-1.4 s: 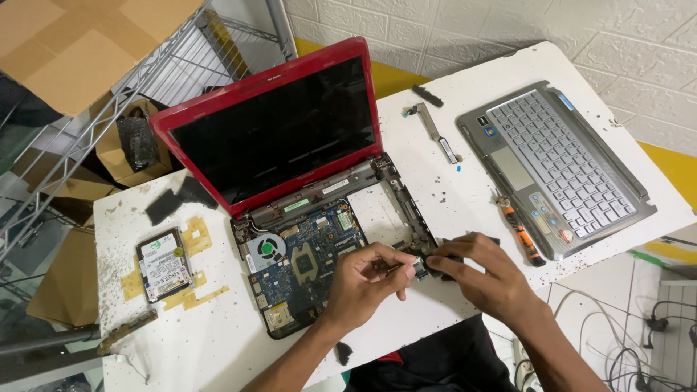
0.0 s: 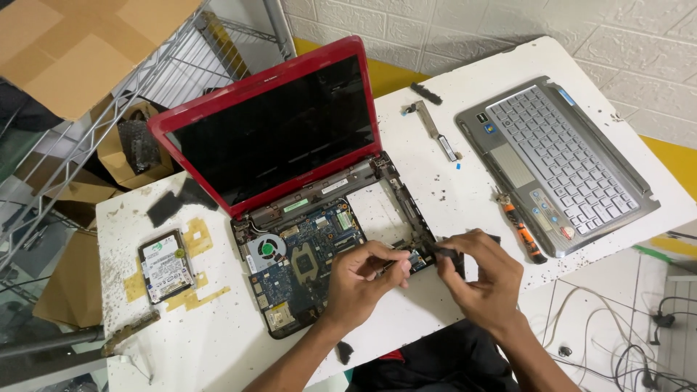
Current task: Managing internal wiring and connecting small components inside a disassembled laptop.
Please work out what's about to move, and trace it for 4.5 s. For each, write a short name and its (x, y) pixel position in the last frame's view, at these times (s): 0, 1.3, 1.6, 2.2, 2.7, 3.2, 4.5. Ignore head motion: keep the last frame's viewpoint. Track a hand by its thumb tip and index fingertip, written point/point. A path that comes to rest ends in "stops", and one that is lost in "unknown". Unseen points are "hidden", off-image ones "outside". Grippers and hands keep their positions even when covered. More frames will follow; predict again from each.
small circuit board with ports: (412, 260) (413, 264) (408, 263) (373, 248) (375, 262) (376, 260) (388, 259)
black foam piece: (443, 253) (436, 252) (436, 246) (415, 252) (416, 251) (416, 250) (424, 248)
left hand: (405, 269)/(406, 261) (410, 274)/(412, 266) (404, 274)/(410, 263) (374, 255)/(381, 242) (388, 272)/(392, 251) (390, 268)/(393, 249) (403, 268)/(403, 249)
right hand: (439, 252)/(437, 245) (426, 261)/(426, 263) (428, 256)/(427, 252) (403, 264)/(401, 252) (404, 259)/(398, 254) (407, 258)/(402, 263) (414, 258)/(413, 264)

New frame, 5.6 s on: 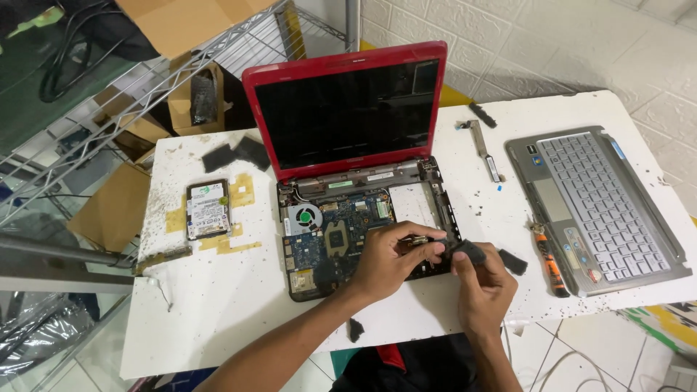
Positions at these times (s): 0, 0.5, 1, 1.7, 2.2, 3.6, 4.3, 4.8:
small circuit board with ports: (427, 241) (427, 248) (430, 254) (426, 249) (429, 255) (429, 254) (427, 247) (431, 257)
left hand: (440, 251)/(443, 235) (443, 259)/(446, 245) (444, 266)/(450, 252) (442, 261)/(446, 246) (444, 266)/(450, 251) (443, 265)/(449, 252) (442, 259)/(444, 245) (445, 268)/(448, 253)
right hand: (459, 252)/(453, 268) (452, 251)/(449, 250) (456, 251)/(454, 248) (453, 253)/(453, 249) (456, 253)/(453, 254) (455, 251)/(451, 257) (452, 253)/(451, 249) (456, 253)/(453, 251)

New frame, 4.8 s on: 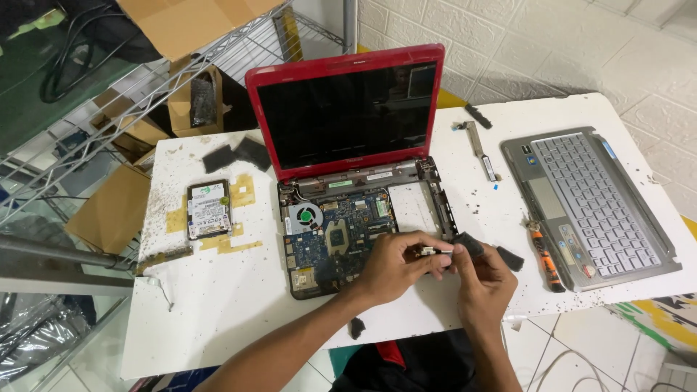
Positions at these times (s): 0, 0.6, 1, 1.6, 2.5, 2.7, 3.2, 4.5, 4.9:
small circuit board with ports: (433, 252) (436, 247) (434, 240) (444, 245) (440, 250) (438, 249) (423, 243) (445, 237) (442, 240)
left hand: (448, 263)/(451, 249) (451, 259)/(454, 246) (450, 249)/(453, 237) (457, 253)/(463, 241) (456, 261)/(460, 249) (451, 258)/(455, 246) (438, 251)/(439, 238) (448, 245)/(444, 245) (448, 253)/(442, 249)
right hand: (458, 249)/(455, 247) (460, 249)/(457, 248) (458, 247)/(455, 246) (463, 246)/(461, 245) (465, 249)/(462, 250) (462, 249)/(463, 244) (451, 248)/(451, 244) (466, 242)/(468, 239) (459, 247)/(463, 242)

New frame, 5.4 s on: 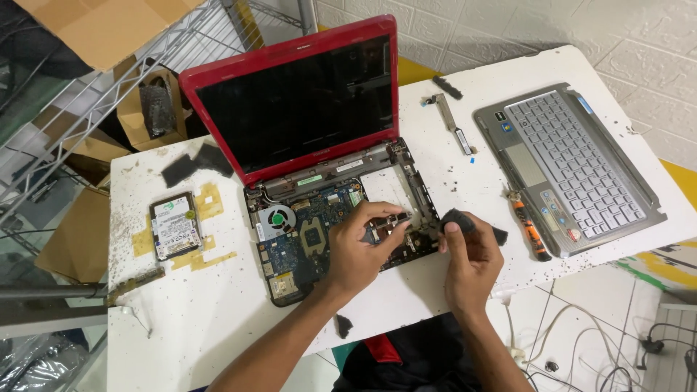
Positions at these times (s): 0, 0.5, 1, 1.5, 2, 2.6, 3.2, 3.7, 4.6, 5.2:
small circuit board with ports: (389, 222) (386, 231) (397, 241) (400, 230) (401, 221) (413, 217) (405, 216) (413, 209) (408, 212) (404, 222)
black foam piece: (457, 222) (453, 224) (429, 239) (414, 238) (417, 231) (430, 231) (419, 214) (425, 215) (425, 216) (433, 208)
left hand: (405, 222)/(400, 209) (403, 234)/(393, 215) (409, 242)/(404, 228) (402, 225)/(393, 236) (407, 233)/(402, 229) (414, 235)/(422, 207) (408, 227)/(410, 209) (416, 228)/(409, 206) (412, 229)/(409, 201) (415, 239)/(413, 210)
right hand: (452, 225)/(453, 211) (457, 231)/(454, 215) (437, 243)/(439, 230) (419, 244)/(417, 235) (415, 244)/(421, 231) (426, 240)/(430, 229) (424, 223)/(415, 214) (431, 219)/(424, 211) (454, 207)/(426, 210) (446, 208)/(435, 222)

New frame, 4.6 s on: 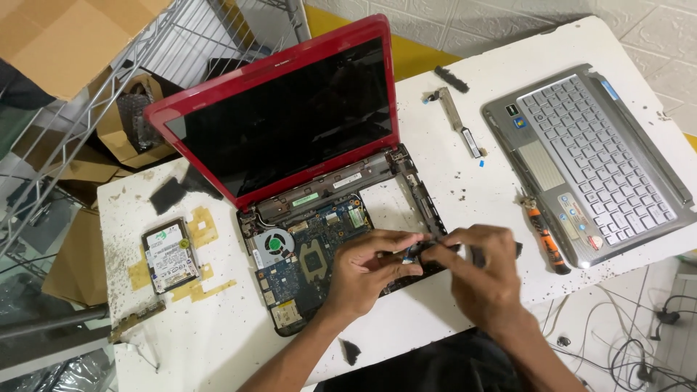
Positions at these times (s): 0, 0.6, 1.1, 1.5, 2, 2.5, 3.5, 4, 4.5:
small circuit board with ports: (413, 253) (409, 264) (411, 262) (413, 263) (409, 265) (407, 266) (407, 267) (399, 270) (406, 273)
black foam piece: (431, 253) (440, 249) (464, 245) (440, 255) (431, 257) (426, 262) (430, 237) (420, 238) (422, 244)
left hand: (418, 271)/(413, 242) (422, 282)/(418, 251) (423, 279)/(403, 267) (426, 276)/(399, 274) (421, 279)/(402, 273) (414, 282)/(392, 274) (414, 295)/(413, 245) (406, 293)/(387, 256) (411, 296)/(394, 245)
right hand: (464, 241)/(433, 249) (454, 249)/(443, 265) (475, 241)/(473, 248) (450, 244)/(450, 249) (440, 252)/(425, 257) (436, 260)/(423, 272) (436, 238)/(425, 248) (450, 232)/(415, 248) (443, 240)/(416, 256)

